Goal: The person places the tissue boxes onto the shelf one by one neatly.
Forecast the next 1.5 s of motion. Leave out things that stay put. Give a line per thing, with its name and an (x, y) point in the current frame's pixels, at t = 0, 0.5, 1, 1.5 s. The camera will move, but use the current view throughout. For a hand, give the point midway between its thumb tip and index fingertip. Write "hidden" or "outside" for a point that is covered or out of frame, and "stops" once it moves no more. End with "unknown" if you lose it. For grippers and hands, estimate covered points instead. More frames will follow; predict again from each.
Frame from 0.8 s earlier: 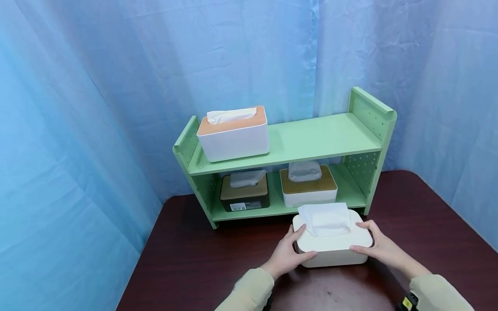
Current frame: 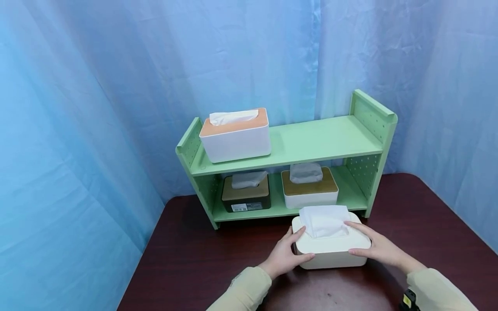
cream rounded tissue box: (331, 241) (329, 243) (326, 234) (331, 193)
left hand: (313, 238) (311, 240) (308, 233) (304, 202)
right hand: (349, 233) (348, 236) (347, 230) (356, 195)

